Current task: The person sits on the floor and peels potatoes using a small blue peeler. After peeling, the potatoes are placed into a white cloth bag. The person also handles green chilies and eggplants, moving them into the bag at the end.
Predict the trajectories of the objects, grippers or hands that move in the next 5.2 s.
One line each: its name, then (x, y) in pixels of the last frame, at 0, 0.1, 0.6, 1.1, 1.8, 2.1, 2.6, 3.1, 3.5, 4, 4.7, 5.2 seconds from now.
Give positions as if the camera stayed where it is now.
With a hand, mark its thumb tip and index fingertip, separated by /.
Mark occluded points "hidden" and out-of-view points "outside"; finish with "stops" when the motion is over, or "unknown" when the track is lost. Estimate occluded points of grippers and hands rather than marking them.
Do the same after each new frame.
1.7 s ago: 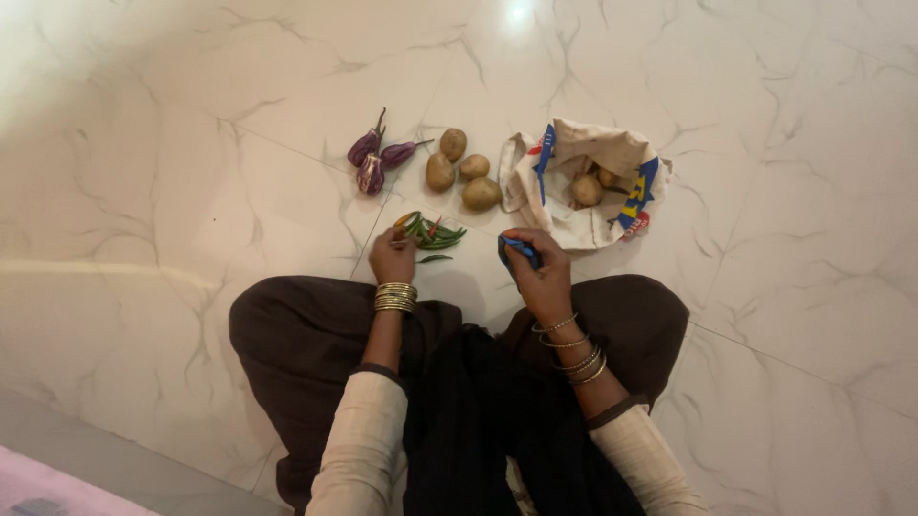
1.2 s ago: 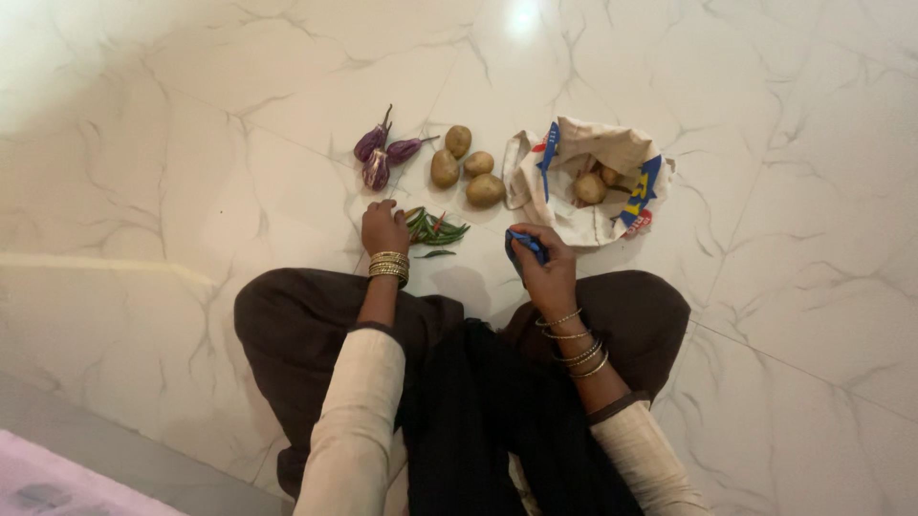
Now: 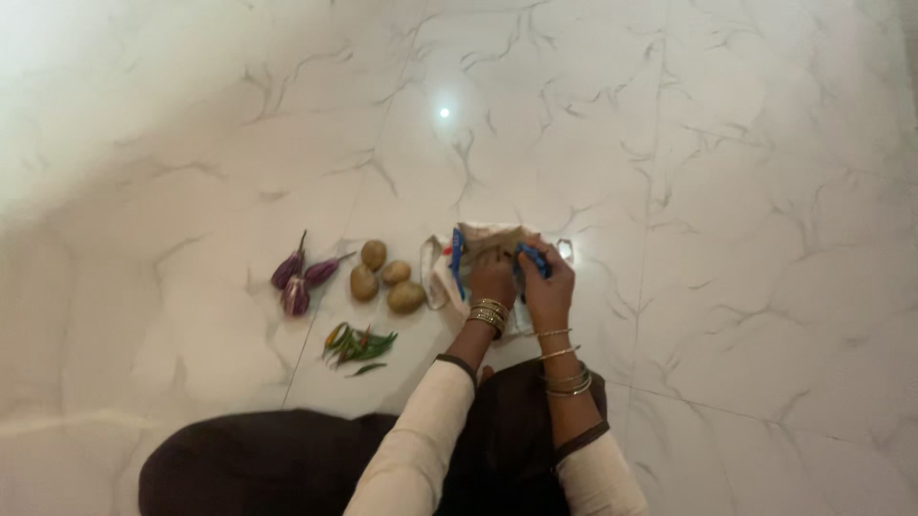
small blue peeler: (534, 258) (535, 255) (526, 254) (450, 326) (400, 399) (409, 389) (429, 377) (425, 366) (427, 369) (433, 371) (435, 363) (425, 381)
dark reddish curved chili: hidden hidden hidden (429, 323) (403, 360) (391, 379) (395, 359) (408, 360) (409, 359) (409, 351) (413, 364) (408, 357)
left hand: (506, 269)/(506, 262) (515, 258)/(511, 246) (524, 266)/(523, 260) (430, 332)/(428, 319) (389, 372)/(395, 367) (395, 384)/(395, 362) (397, 364)/(392, 348) (399, 353)/(406, 348) (410, 360)/(410, 337) (410, 363)/(409, 339) (418, 370)/(414, 353) (409, 372)/(408, 354)
right hand: (521, 253)/(525, 239) (525, 253)/(528, 240) (517, 252)/(521, 240) (443, 329)/(439, 318) (397, 401)/(385, 388) (399, 386)/(393, 380) (420, 377)/(414, 367) (423, 364)/(415, 351) (421, 365)/(414, 351) (423, 364)/(420, 351) (423, 362)/(422, 349) (412, 377)/(410, 365)

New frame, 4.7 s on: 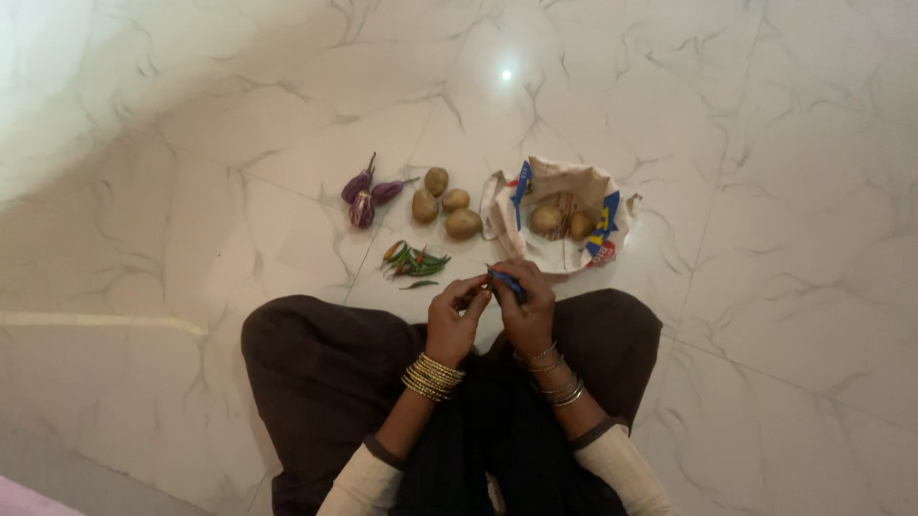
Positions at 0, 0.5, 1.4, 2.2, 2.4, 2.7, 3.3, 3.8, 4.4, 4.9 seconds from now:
small blue peeler: (506, 282) (494, 298) (495, 294) (497, 292) (505, 288) (501, 291) (499, 288) (483, 298) (621, 200) (591, 212)
dark reddish curved chili: (480, 285) (476, 279) (479, 283) (478, 273) (483, 276) (478, 287) (421, 264) (444, 245) stops
left hand: (484, 291)/(483, 275) (475, 292)/(476, 276) (473, 289)/(479, 278) (475, 289)/(479, 269) (483, 294)/(484, 273) (479, 295)/(481, 277) (420, 279)/(418, 272) (407, 254)/(404, 245) (580, 238)/(580, 241) (563, 246)/(566, 237)
right hand: (495, 280)/(496, 267) (482, 293)/(482, 280) (487, 288)/(484, 276) (488, 288)/(486, 276) (491, 281)/(492, 270) (487, 286)/(488, 276) (492, 285)/(491, 274) (477, 299)/(470, 285) (607, 195)/(613, 183) (583, 209)/(585, 198)

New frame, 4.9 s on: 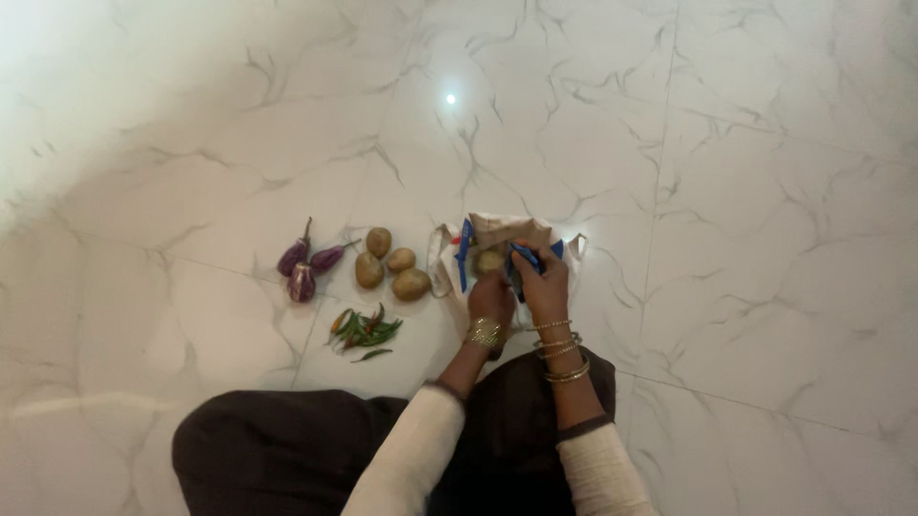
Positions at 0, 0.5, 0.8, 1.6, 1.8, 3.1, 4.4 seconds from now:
small blue peeler: (524, 258) (462, 353) (457, 350) (454, 350) (457, 344) (442, 347) (463, 358)
left hand: (507, 287)/(509, 278) (436, 332)/(440, 330) (438, 354)/(441, 341) (439, 350)/(439, 333) (439, 350)/(441, 334) (424, 347)/(426, 333) (485, 386)/(486, 378)
right hand: (515, 256)/(516, 244) (453, 352)/(449, 339) (446, 351)/(442, 339) (444, 348)/(443, 338) (445, 342)/(445, 332) (432, 345)/(432, 334) (451, 357)/(450, 344)

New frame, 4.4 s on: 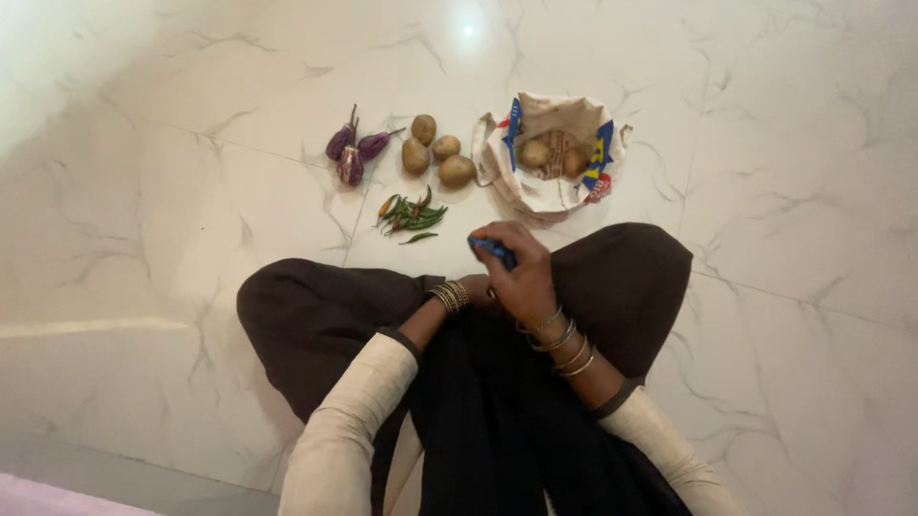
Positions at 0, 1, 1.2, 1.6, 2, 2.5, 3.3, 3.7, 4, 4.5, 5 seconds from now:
small blue peeler: (492, 249) (503, 240) (511, 232) (519, 234) (502, 232) (501, 225) (500, 232) stops
small chili piece: hidden hidden hidden hidden hidden (474, 219) (449, 214) (468, 221) (468, 230) (466, 234) (471, 239)
left hand: (505, 297)/(505, 290) (471, 301)/(475, 288) (499, 248)/(499, 233) (548, 184)/(550, 174) (526, 149)/(529, 140) (473, 217)/(473, 212) (458, 217)/(453, 212) (471, 229)/(472, 219) (473, 235)/(473, 221) (465, 234)/(470, 223) (470, 245)/(473, 232)
right hand: (480, 248)/(480, 235) (489, 238)/(490, 226) (501, 230)/(503, 218) (506, 230)/(509, 219) (494, 227)/(496, 215) (490, 221)/(492, 210) (487, 226)/(491, 212) (485, 227)/(489, 213) (484, 228)/(487, 214) stops

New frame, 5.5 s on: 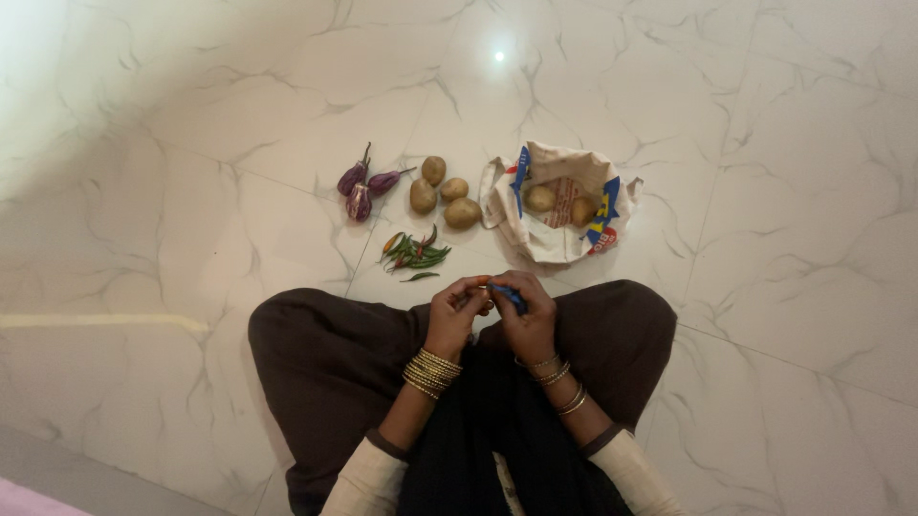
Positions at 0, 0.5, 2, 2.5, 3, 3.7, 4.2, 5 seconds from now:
small blue peeler: (506, 295) (510, 298) (626, 223) (532, 266) (502, 287) (505, 281) (494, 265) (487, 267)
pale brown potato: (539, 198) (539, 198) (558, 215) (499, 274) (483, 279) (481, 286) (481, 281) (471, 275)
small chili piece: (485, 291) (422, 279) hidden hidden hidden hidden hidden hidden
left hand: (487, 292)/(490, 279) (431, 278)/(428, 270) (562, 230)/(553, 199) (488, 265)/(504, 255) (475, 275)/(486, 257) (482, 290)/(486, 266) (470, 276)/(481, 261) (460, 269)/(470, 261)
right hand: (497, 290)/(501, 278) (500, 291)/(501, 281) (617, 220)/(623, 208) (521, 259)/(518, 246) (498, 287)/(495, 268) (501, 282)/(492, 261) (505, 281)/(489, 261) (493, 284)/(481, 268)

